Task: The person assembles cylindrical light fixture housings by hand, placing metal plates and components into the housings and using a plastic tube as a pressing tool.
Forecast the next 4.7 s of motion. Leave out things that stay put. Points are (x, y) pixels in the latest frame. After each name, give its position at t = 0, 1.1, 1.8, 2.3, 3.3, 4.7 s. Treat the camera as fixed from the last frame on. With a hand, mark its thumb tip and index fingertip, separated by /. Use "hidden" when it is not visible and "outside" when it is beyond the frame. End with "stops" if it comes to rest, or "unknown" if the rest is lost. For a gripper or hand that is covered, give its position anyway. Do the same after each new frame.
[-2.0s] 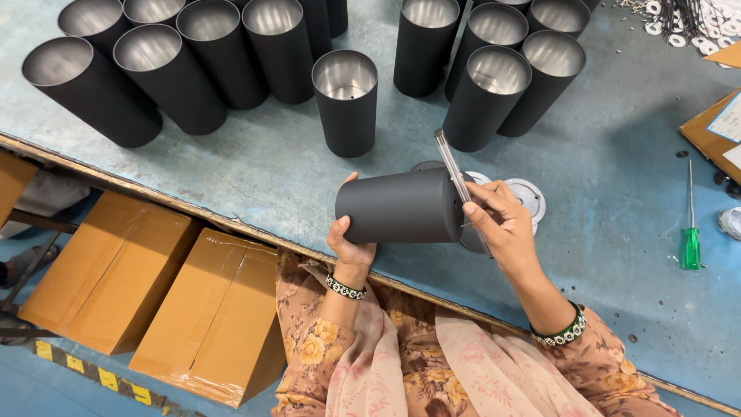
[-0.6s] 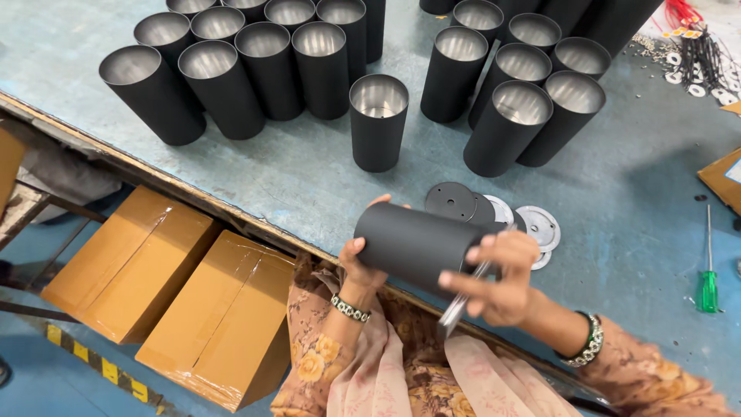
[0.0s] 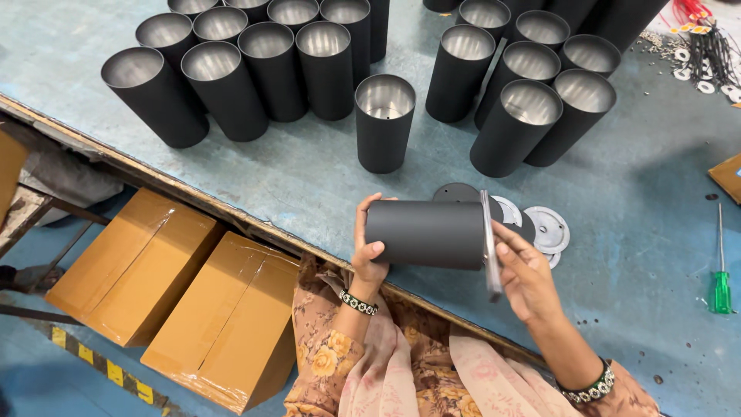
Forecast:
black cylindrical housing: (425, 234) (430, 227) (404, 224) (422, 247) (423, 244) (425, 236)
clear plastic bar tool with pins: (490, 244) (484, 230) (457, 211) (480, 260) (476, 258) (490, 240)
black round plate with holes: hidden hidden hidden (455, 261) (475, 256) (482, 237)
left hand: (379, 244)/(379, 192) (406, 250)/(380, 199) (357, 231)/(371, 192) (382, 222)/(421, 207) (370, 235)/(394, 197) (371, 240)/(384, 194)
right hand: (500, 247)/(492, 224) (482, 217)/(466, 216) (462, 231)/(464, 200) (485, 270)/(466, 277) (494, 272)/(476, 253) (501, 263)/(491, 259)

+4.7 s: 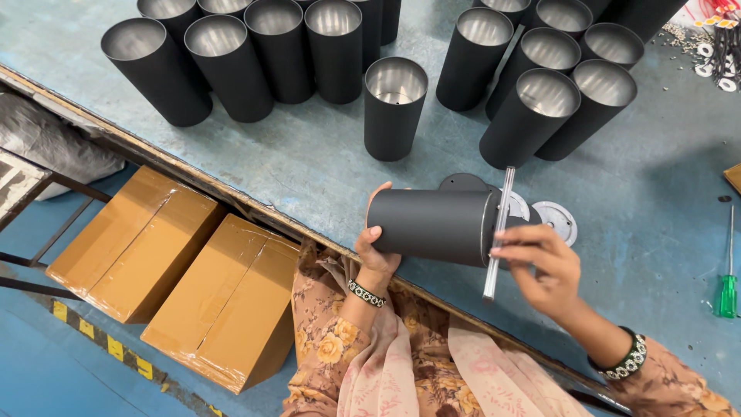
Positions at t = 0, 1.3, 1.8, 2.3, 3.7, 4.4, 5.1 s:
black cylindrical housing: (431, 226) (438, 228) (438, 226) (395, 194) (460, 95) stops
black cylindrical housing: (393, 109) (393, 109) (393, 109) (393, 109) (393, 109) (398, 121) (401, 190)
clear plastic bar tool with pins: (499, 233) (516, 226) (540, 220) (555, 227) (563, 220) (556, 224) (568, 208)
black round plate with holes: (491, 229) (505, 226) (506, 234) (466, 246) stops
left hand: (376, 229)/(390, 182) (388, 234)/(394, 185) (386, 232)/(391, 185) (345, 212)/(363, 187) (501, 68)/(482, 8) (402, 147)/(396, 81) (346, 193)/(369, 155)
right hand: (509, 256)/(499, 253) (518, 243)/(505, 243) (539, 234)/(523, 226) (554, 239)/(540, 224) (562, 228)/(558, 211) (561, 229)/(558, 206) (563, 209)/(570, 186)

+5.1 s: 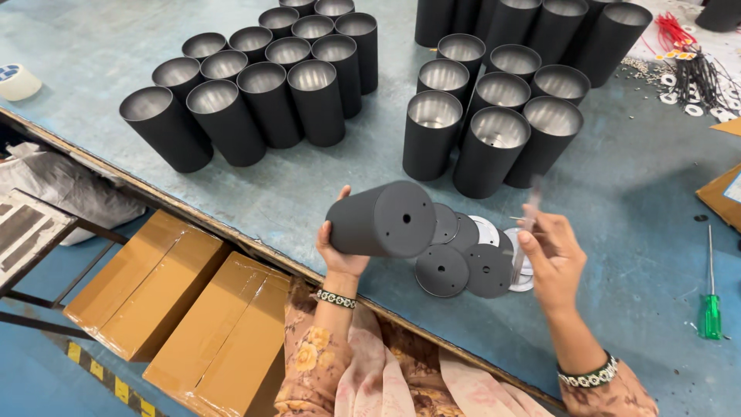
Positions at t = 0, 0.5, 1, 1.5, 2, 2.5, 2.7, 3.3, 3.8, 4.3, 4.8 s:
black cylindrical housing: (377, 220) (378, 221) (377, 218) (374, 223) (375, 224) (394, 230) (400, 231) (412, 245) (407, 241) (414, 252) (417, 256)
clear plastic bar tool with pins: (526, 232) (448, 176) (421, 182) (398, 212) (399, 223) (454, 224) (464, 231) (475, 247) (443, 247) (474, 258) (476, 266)
black round plate with holes: (405, 219) (404, 213) (404, 206) (402, 210) (406, 216) hidden hidden hidden (444, 236) (465, 254) (467, 259)
left hand: (325, 223)/(348, 188) (328, 222)/(353, 198) (327, 223)/(353, 199) (330, 225)/(353, 200) (330, 226)/(352, 201) (355, 242)/(351, 207) (365, 247)/(357, 210) (387, 271)/(373, 224) (359, 232)/(379, 214) (367, 251)/(378, 216) (369, 252)/(379, 218)
right hand: (520, 233)/(527, 211) (444, 186)/(443, 161) (417, 199)/(417, 173) (396, 222)/(387, 198) (403, 225)/(389, 212) (457, 222)/(446, 199) (465, 213)/(446, 207) (468, 227)/(456, 222) (454, 251)/(437, 237) (482, 261)/(483, 240) (484, 279)/(473, 267)

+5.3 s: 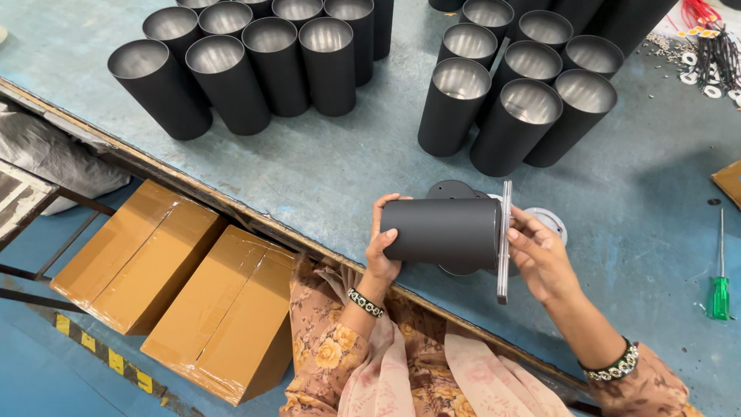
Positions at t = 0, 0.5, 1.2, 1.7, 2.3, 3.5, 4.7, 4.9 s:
black cylindrical housing: (440, 232) (438, 224) (434, 226) (434, 228) (444, 237) (579, 205) (614, 107) (615, 105)
clear plastic bar tool with pins: (505, 241) (501, 225) (515, 203) (516, 211) (569, 206) (668, 213) (643, 100) (643, 105)
black round plate with holes: (499, 233) (495, 222) (502, 207) (504, 219) stops
left hand: (394, 232)/(395, 195) (390, 230)/(391, 194) (385, 231)/(389, 194) (384, 230)/(388, 194) (399, 236)/(399, 197) (379, 201)/(379, 188) (393, 208)/(398, 199) (394, 206)/(398, 197)
right hand: (513, 233)/(510, 208) (506, 236)/(501, 234) (516, 234)/(509, 216) (523, 248)/(511, 228) (554, 210)/(558, 199) (614, 230)/(643, 212) (614, 100)/(642, 103) (619, 103)/(644, 93)

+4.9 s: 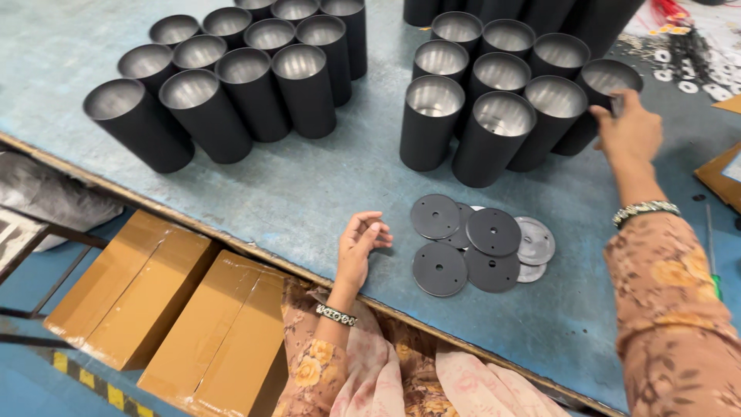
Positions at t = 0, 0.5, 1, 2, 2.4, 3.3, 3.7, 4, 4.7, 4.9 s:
black cylindrical housing: (306, 91) (306, 91) (306, 91) (361, 174) (354, 174) (407, 223) (412, 236) stops
clear plastic bar tool with pins: (617, 105) (642, 242) (652, 232) (645, 228) (604, 195) (538, 240) (494, 215) (479, 222) (457, 223) (456, 221)
black round plate with holes: hidden hidden hidden hidden hidden (447, 222) (454, 238) (456, 234) stops
left hand: (377, 226)/(380, 216) (376, 223)/(381, 214) (358, 129)/(325, 89) (379, 169)/(366, 137) (384, 184)/(374, 123) (357, 221)/(372, 192) (358, 230)/(377, 198) stops
right hand: (594, 105)/(617, 93) (698, 201)/(677, 208) (687, 200)/(674, 210) (655, 194)/(641, 208) (585, 195)/(591, 199) (541, 224)/(521, 207) (496, 220)/(488, 193) (478, 234)/(476, 202) (453, 238)/(457, 207) (450, 232)/(455, 206)

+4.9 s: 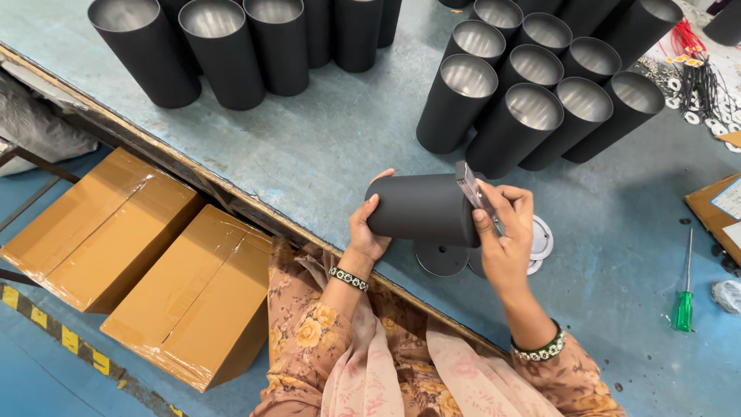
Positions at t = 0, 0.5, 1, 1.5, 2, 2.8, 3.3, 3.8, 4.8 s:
black cylindrical housing: (421, 208) (418, 212) (414, 222) (426, 260) (411, 217) (409, 216) (411, 213) (409, 217) (422, 233)
clear plastic bar tool with pins: (479, 200) (463, 207) (454, 236) (466, 305) (465, 223) (470, 216) (468, 209) (457, 209) (458, 258)
black round plate with holes: (472, 213) (465, 217) (464, 233) (450, 298) (448, 224) (457, 220) (456, 215) (451, 220) (463, 243)
left hand: (377, 195)/(392, 170) (370, 198)/(390, 172) (369, 203)/(396, 178) (392, 214)/(436, 209) (360, 201)/(386, 175) (360, 211)/(376, 178) (359, 212)/(372, 177) (355, 209)/(374, 177) (389, 203)/(425, 198)
right hand: (471, 210)/(481, 186) (459, 221)/(464, 193) (457, 244)/(455, 220) (457, 315)/(432, 316) (462, 241)/(502, 182) (467, 236)/(478, 183) (465, 234)/(468, 172) (470, 242)/(452, 183) (458, 271)/(450, 245)

